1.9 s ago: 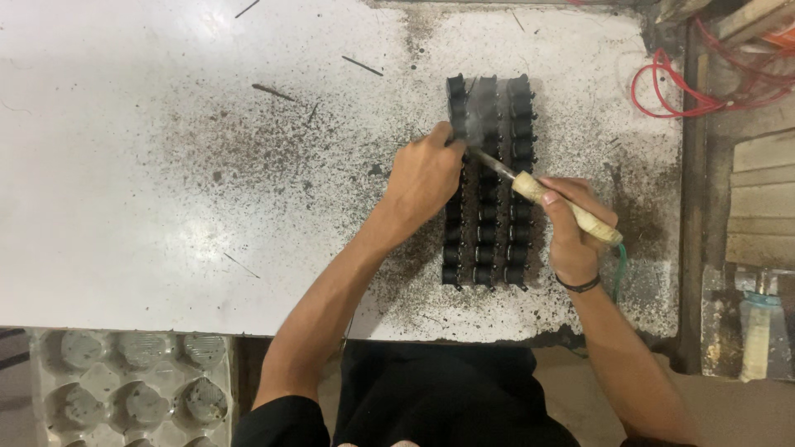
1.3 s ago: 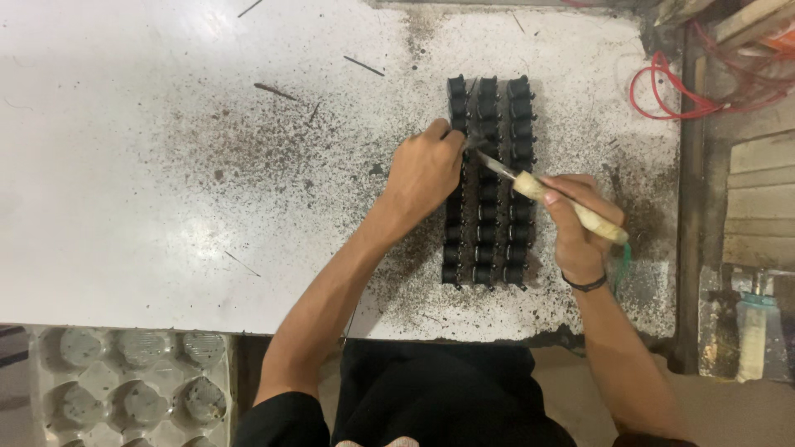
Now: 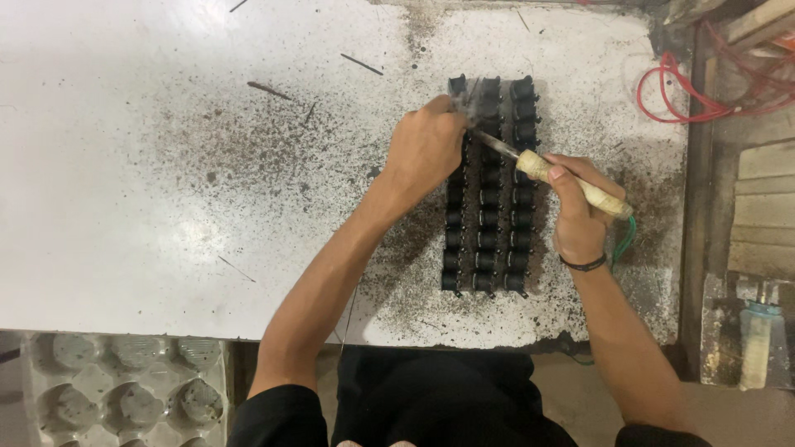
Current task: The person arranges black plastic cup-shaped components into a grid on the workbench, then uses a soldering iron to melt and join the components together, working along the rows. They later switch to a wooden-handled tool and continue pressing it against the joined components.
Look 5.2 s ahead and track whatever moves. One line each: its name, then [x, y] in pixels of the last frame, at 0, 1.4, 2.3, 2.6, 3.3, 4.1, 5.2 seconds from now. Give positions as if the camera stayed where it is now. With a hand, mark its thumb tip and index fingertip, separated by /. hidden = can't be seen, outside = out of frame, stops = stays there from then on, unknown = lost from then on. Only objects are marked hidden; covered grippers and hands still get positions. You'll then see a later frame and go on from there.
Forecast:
soldering iron with cream handle: [547, 173] [551, 143] [548, 142] [551, 141] [549, 143] [583, 120] [548, 121]
left hand: [456, 127]/[463, 123] [452, 83]/[470, 66] [452, 103]/[454, 106] [452, 106]/[452, 109] [454, 107]/[456, 106] [493, 61]/[501, 63] [457, 81]/[456, 89]
right hand: [555, 170]/[548, 159] [558, 142]/[552, 129] [556, 139]/[548, 127] [562, 135]/[553, 126] [555, 139]/[547, 127] [587, 115]/[580, 104] [558, 117]/[548, 108]

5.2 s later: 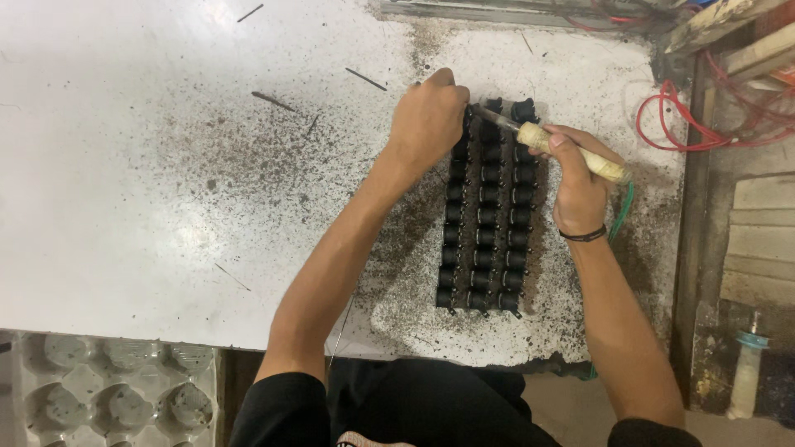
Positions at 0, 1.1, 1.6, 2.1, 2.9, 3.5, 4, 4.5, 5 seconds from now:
soldering iron with cream handle: [548, 143] [580, 133] [582, 158] [574, 156] [580, 155] [573, 154] [579, 178] stops
thin solder wire: [345, 318] [344, 318] [356, 327] [357, 328] [360, 326] [360, 325] [355, 336] [356, 328] [358, 328]
left hand: [460, 99]/[459, 106] [465, 94]/[461, 100] [481, 94]/[495, 88] [496, 103]/[495, 107] [487, 110]/[487, 114] [490, 106]/[490, 105] [480, 132]/[484, 128] [484, 129]/[487, 129] [483, 132]/[493, 128]
right hand: [558, 140]/[548, 130] [592, 132]/[588, 117] [588, 157]/[585, 145] [585, 154]/[579, 142] [589, 153]/[582, 140] [583, 153]/[578, 141] [586, 179]/[582, 165] [592, 169]/[583, 156] [592, 173]/[582, 162]

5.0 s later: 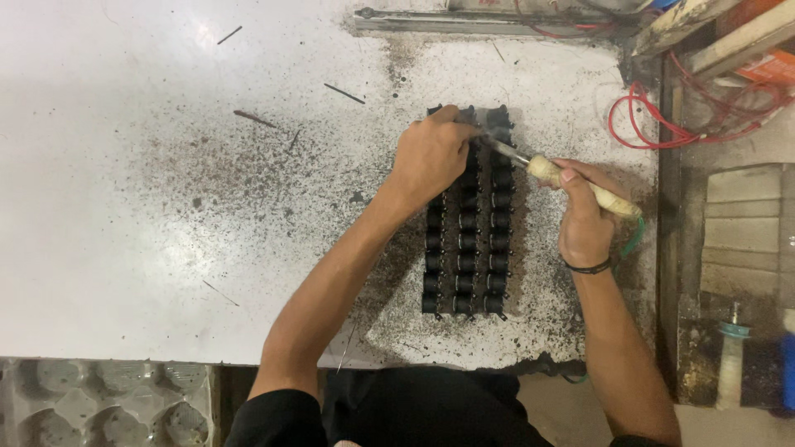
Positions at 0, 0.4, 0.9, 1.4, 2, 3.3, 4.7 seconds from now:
soldering iron with cream handle: [558, 176] [557, 175] [573, 196] [557, 194] [557, 196] [557, 217] [557, 217]
left hand: [462, 139]/[473, 134] [462, 135]/[467, 134] [458, 146]/[458, 136] [464, 155]/[470, 150] [466, 161]/[471, 154] [463, 173]/[467, 167] [467, 173]/[469, 169]
right hand: [570, 174]/[560, 163] [567, 172]/[562, 159] [579, 195]/[578, 181] [567, 194]/[558, 183] [566, 195]/[559, 183] [565, 216]/[562, 203] [568, 219]/[564, 207]

